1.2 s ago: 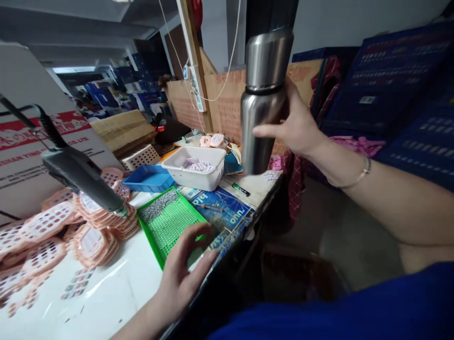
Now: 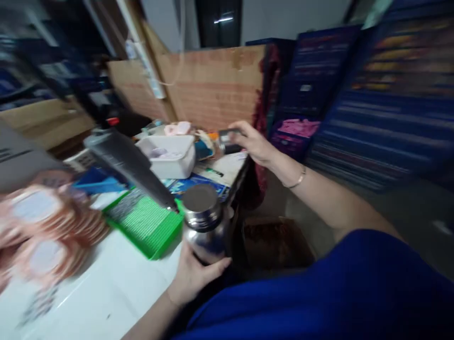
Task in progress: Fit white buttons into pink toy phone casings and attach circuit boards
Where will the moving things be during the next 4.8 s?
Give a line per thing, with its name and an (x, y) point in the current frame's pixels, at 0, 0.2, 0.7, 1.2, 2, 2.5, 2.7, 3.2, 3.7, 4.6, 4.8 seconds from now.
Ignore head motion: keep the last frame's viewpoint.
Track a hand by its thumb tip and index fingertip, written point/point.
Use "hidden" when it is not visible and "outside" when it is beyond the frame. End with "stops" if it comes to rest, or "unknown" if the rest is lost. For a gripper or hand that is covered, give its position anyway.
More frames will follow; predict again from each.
stainless steel thermos bottle: (206, 236) (222, 226) (216, 219) (209, 223) (237, 202) (264, 168) (267, 168) (263, 160) (263, 157) (218, 211) (230, 217)
steel thermos cup lid: (229, 141) (237, 150) (231, 160) stops
steel thermos screw stopper: (201, 199) (226, 192) (218, 188) (206, 188) (228, 162) (242, 148) (243, 151) (239, 149) (240, 149) (211, 176) (231, 179)
left hand: (232, 253)/(211, 219) (232, 259)/(207, 210) (232, 263)/(202, 208) (223, 258)/(196, 208) (239, 226)/(223, 191) (232, 223)/(233, 212) (232, 223)/(234, 213) (232, 222)/(233, 213) (232, 222)/(233, 214) (236, 223)/(213, 201) (241, 227)/(217, 200)
right hand: (233, 135)/(234, 131) (224, 151)/(229, 148) (221, 168)/(226, 161) (221, 161)/(235, 146) (233, 213)/(236, 164) (254, 176)/(255, 145) (255, 174)/(255, 146) (255, 168)/(251, 142) (257, 167)/(251, 140) (230, 202)/(217, 150) (215, 201)/(220, 173)

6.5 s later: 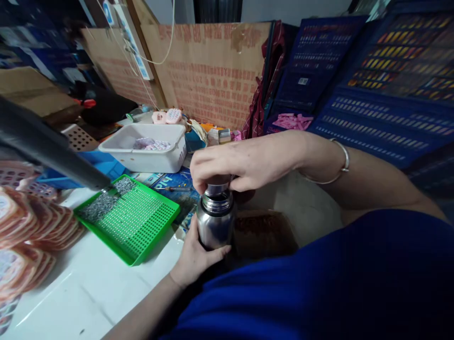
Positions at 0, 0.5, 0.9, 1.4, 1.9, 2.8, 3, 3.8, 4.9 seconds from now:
stainless steel thermos bottle: (216, 227) (214, 225) (209, 223) (224, 198) (253, 166) (255, 159) (255, 158) (257, 157) (232, 88)
steel thermos screw stopper: (218, 184) (203, 174) (202, 181) stops
left hand: (227, 243)/(207, 211) (226, 244)/(208, 211) (226, 239)/(206, 212) (231, 220)/(209, 187) (222, 219)/(222, 208) stops
right hand: (227, 183)/(203, 197) (203, 183)/(201, 170) (230, 194)/(209, 172) (223, 213)/(227, 164) (239, 170)/(241, 142) (241, 164)/(239, 138) (241, 164)/(239, 137) (243, 162)/(240, 136) (223, 89)/(244, 47)

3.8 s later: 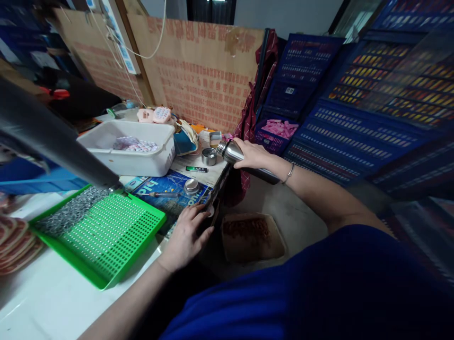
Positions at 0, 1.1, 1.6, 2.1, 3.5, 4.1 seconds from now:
stainless steel thermos bottle: (248, 161) (225, 91) (198, 100) (195, 106) stops
steel thermos screw stopper: (192, 187) (192, 187) (192, 187) (192, 187) (189, 69) (190, 75)
right hand: (234, 167)/(232, 139) (216, 91)/(238, 50) (190, 101)/(208, 76) (187, 106)/(204, 90) (184, 71)/(188, 67) (189, 76)/(191, 74)

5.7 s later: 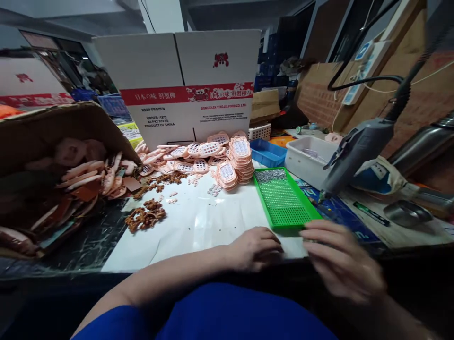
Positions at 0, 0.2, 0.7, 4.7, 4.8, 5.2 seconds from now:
pink toy phone casing: hidden hidden hidden (188, 197) (201, 206) (223, 241)
brown and green circuit board: hidden hidden hidden (202, 212) (207, 210) (218, 217)
small round black speaker: hidden hidden hidden (221, 207) (230, 203) (243, 237)
left hand: (278, 260)/(287, 260) (238, 240)/(244, 238) (236, 235)/(238, 236) (188, 193)/(188, 177) (197, 211)/(200, 193) (222, 261)/(236, 255)

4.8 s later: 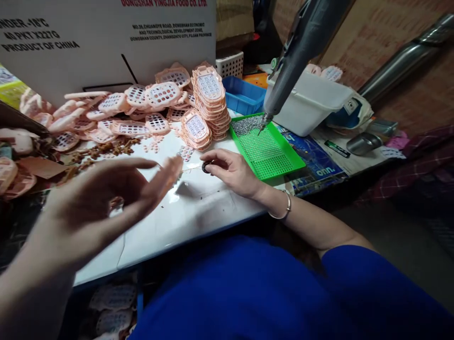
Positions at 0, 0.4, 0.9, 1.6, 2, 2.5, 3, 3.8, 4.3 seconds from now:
pink toy phone casing: (163, 181) (207, 210) (205, 213) (206, 213) (205, 214) (215, 209) (215, 212) (211, 207) (206, 208)
brown and green circuit board: (179, 181) (196, 186) (196, 186) (196, 186) (196, 186) (192, 184) (210, 178) (217, 187) (228, 185)
small round black speaker: (208, 166) (228, 198) (221, 206) (220, 209) (220, 207) (224, 208) (224, 208) (218, 200) (217, 201)
left hand: (158, 190)/(156, 162) (210, 230)/(225, 220) (201, 225)/(199, 204) (201, 224)/(196, 200) (199, 225)/(195, 202) (229, 220)/(222, 204) (216, 210)/(214, 203) (205, 200)/(209, 198) (205, 212)/(199, 186)
right hand: (204, 167)/(199, 161) (228, 200)/(226, 196) (222, 204)/(217, 206) (221, 205)/(219, 209) (220, 208)/(214, 204) (196, 180)/(190, 166) (214, 180)/(210, 162) (223, 190)/(212, 166) (228, 182)/(227, 174)

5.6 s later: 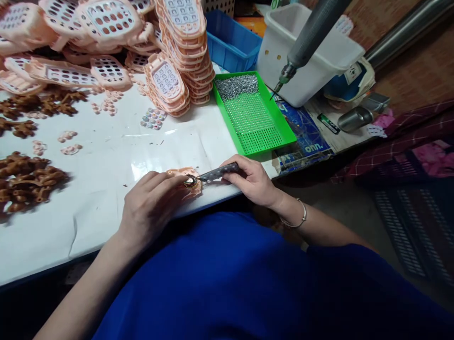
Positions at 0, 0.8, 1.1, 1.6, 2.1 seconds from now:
brown and green circuit board: (219, 172) (219, 169) (218, 185) (212, 195) (200, 194)
left hand: (187, 189)/(195, 182) (188, 185)/(191, 186) (188, 186)/(191, 188) (186, 191)/(193, 194) (182, 192)/(192, 186)
right hand: (225, 173)/(221, 173) (222, 171)/(225, 172) (230, 184)/(215, 189) (216, 195)/(214, 196) (201, 190)/(201, 188)

